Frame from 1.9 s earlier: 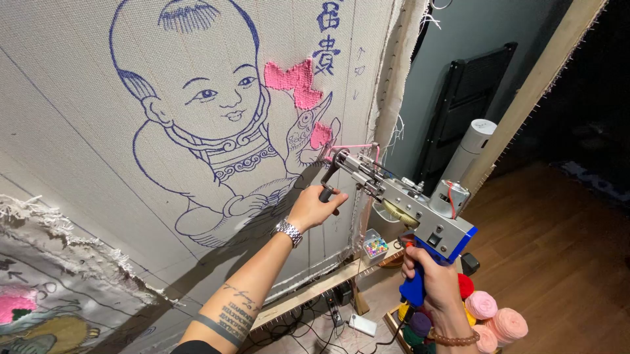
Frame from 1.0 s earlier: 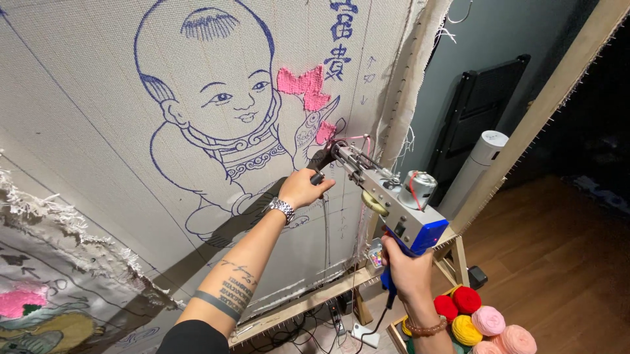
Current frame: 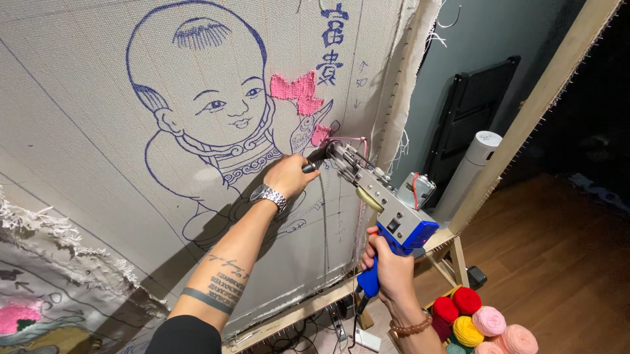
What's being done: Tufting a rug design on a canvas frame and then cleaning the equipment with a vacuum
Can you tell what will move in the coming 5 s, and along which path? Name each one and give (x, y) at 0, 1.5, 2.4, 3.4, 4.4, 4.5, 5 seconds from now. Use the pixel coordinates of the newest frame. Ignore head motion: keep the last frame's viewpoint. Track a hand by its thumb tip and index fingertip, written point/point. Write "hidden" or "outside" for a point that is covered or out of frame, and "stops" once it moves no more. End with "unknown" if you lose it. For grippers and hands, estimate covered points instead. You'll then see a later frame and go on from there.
silver and blue tufting gun: (387, 204) (383, 197) (386, 197) (432, 206) (440, 211) (437, 212) (430, 216)
left hand: (316, 174)/(304, 176) (312, 166)/(300, 163) (316, 167)/(305, 171) (376, 201)/(385, 197) (316, 160)/(326, 122) (316, 159)/(326, 123) (321, 157)/(313, 157)
right hand: (371, 236)/(368, 232) (377, 233)/(375, 221) (384, 239)/(389, 227) (441, 256)/(448, 240) (442, 254)/(444, 251) (440, 256)/(443, 250) (436, 261)/(437, 248)

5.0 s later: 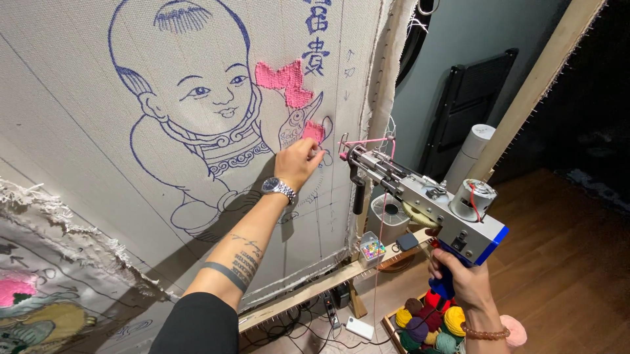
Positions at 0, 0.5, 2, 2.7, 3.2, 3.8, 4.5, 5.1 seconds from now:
silver and blue tufting gun: (431, 208) (424, 206) (428, 207) (413, 197) (407, 192) (376, 197) (388, 194) (388, 193)
left hand: (321, 150)/(314, 151) (365, 206)/(372, 196) (370, 216)/(372, 212) (357, 198)/(346, 202) (353, 193)/(341, 198) (325, 172)/(313, 186) (323, 172)/(312, 184) (318, 168)/(313, 177)
right hand: (437, 253)/(438, 240) (434, 251)/(432, 249) (439, 254)/(439, 254) (422, 240)/(420, 242) (415, 234)/(413, 235) (367, 230)/(373, 240) (371, 226)/(368, 220) (374, 225)/(367, 219)

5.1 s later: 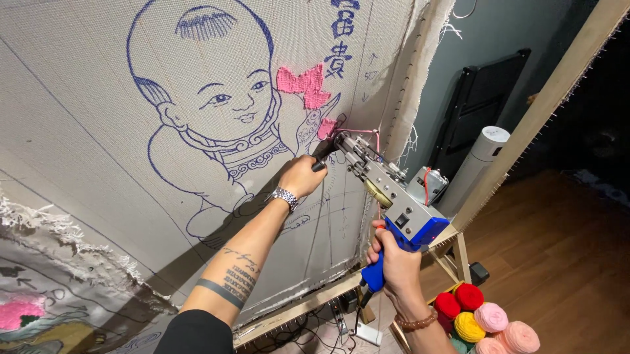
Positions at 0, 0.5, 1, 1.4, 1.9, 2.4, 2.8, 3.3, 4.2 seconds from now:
silver and blue tufting gun: (395, 198) (400, 198) (396, 196) (397, 194) (397, 190) (390, 187) (418, 194) (441, 201) (443, 207)
left hand: (322, 170)/(317, 180) (327, 173)/(321, 182) (327, 172)/(318, 178) (328, 172)/(319, 180) (330, 169)/(323, 176) (334, 168)/(327, 179) (362, 187)/(361, 170) (383, 194)/(384, 181) (382, 210)/(384, 212)
right hand: (380, 231)/(373, 225) (388, 233)/(386, 235) (385, 234)/(381, 230) (387, 232)/(385, 226) (393, 234)/(396, 223) (398, 236)/(404, 218) (423, 240)/(424, 226) (448, 249)/(449, 245) (455, 254)/(454, 248)

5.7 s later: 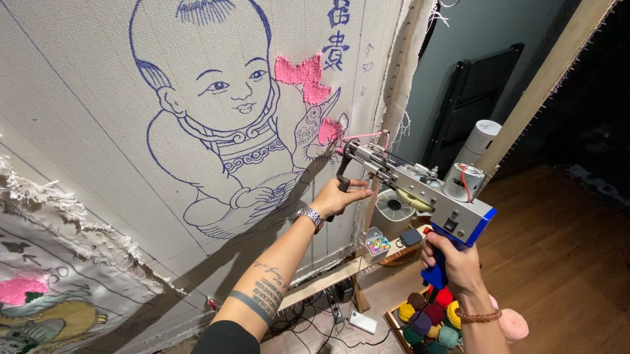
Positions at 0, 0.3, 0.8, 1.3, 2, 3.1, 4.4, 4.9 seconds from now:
silver and blue tufting gun: (425, 194) (422, 192) (407, 188) (394, 191) (393, 188) (389, 186) (392, 190) (433, 193)
left hand: (368, 192)/(367, 188) (366, 192)/(362, 188) (353, 182)/(347, 183) (332, 167)/(320, 180) (322, 160)/(311, 169) (326, 160)/(316, 171) (339, 166)/(321, 186) (378, 196)/(387, 186)
right hand: (432, 235)/(429, 236) (427, 232)/(423, 235) (406, 222)/(409, 230) (379, 225)/(376, 223) (378, 220)/(374, 216) (386, 227)/(385, 218) (398, 241)/(414, 213) (441, 243)/(445, 232)

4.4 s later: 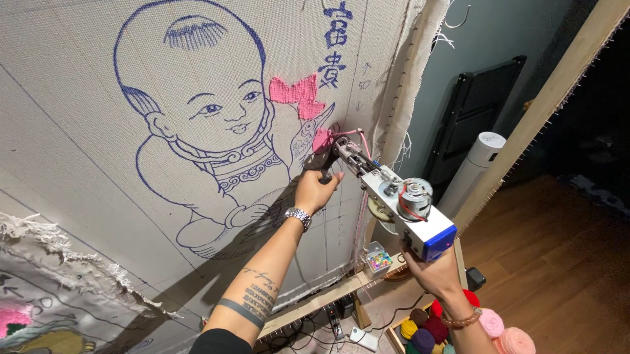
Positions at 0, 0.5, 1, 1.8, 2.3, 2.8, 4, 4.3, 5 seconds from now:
silver and blue tufting gun: (396, 200) (437, 204) (445, 206) (466, 209) (474, 212) (467, 212) (448, 212) (440, 204) (437, 204)
left hand: (342, 174)/(324, 195) (382, 205)/(391, 195) (388, 198)/(394, 191) (371, 197)/(369, 160) (333, 143)/(333, 127) (329, 140)/(328, 139) (378, 218)/(380, 208) (386, 207)/(383, 201) (382, 208)/(380, 202)
right hand: (402, 252)/(418, 223) (446, 254)/(450, 243) (454, 257)/(459, 242) (471, 259)/(472, 254) (475, 259)/(477, 255) (470, 263)/(472, 253) (464, 259)/(462, 256) (450, 250)/(450, 248) (445, 249)/(445, 248)

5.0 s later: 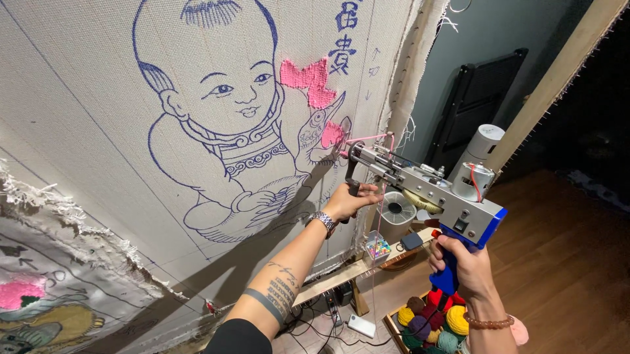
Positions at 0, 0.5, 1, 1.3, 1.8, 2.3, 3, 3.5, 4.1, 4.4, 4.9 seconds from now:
silver and blue tufting gun: (433, 194) (437, 194) (434, 191) (424, 185) (395, 189) (398, 187) (398, 186) (394, 186) (383, 185) (387, 185) (434, 189)
left hand: (379, 199)/(377, 193) (377, 200)/(379, 192) (378, 198)/(378, 190) (370, 191)/(370, 183) (352, 173)/(345, 180) (339, 163)/(322, 170) (339, 161)/(321, 169) (339, 160)/(336, 182) (340, 160)/(339, 179) (341, 158)/(340, 178) (379, 185)/(385, 184)
right hand: (442, 238)/(442, 238) (446, 241)/(446, 236) (443, 236)/(443, 234) (432, 227)/(433, 223) (394, 230)/(393, 234) (383, 223)/(380, 218) (387, 224)/(381, 217) (388, 225)/(386, 229) (390, 237)/(402, 217) (391, 237)/(404, 219) (444, 238)/(443, 225)

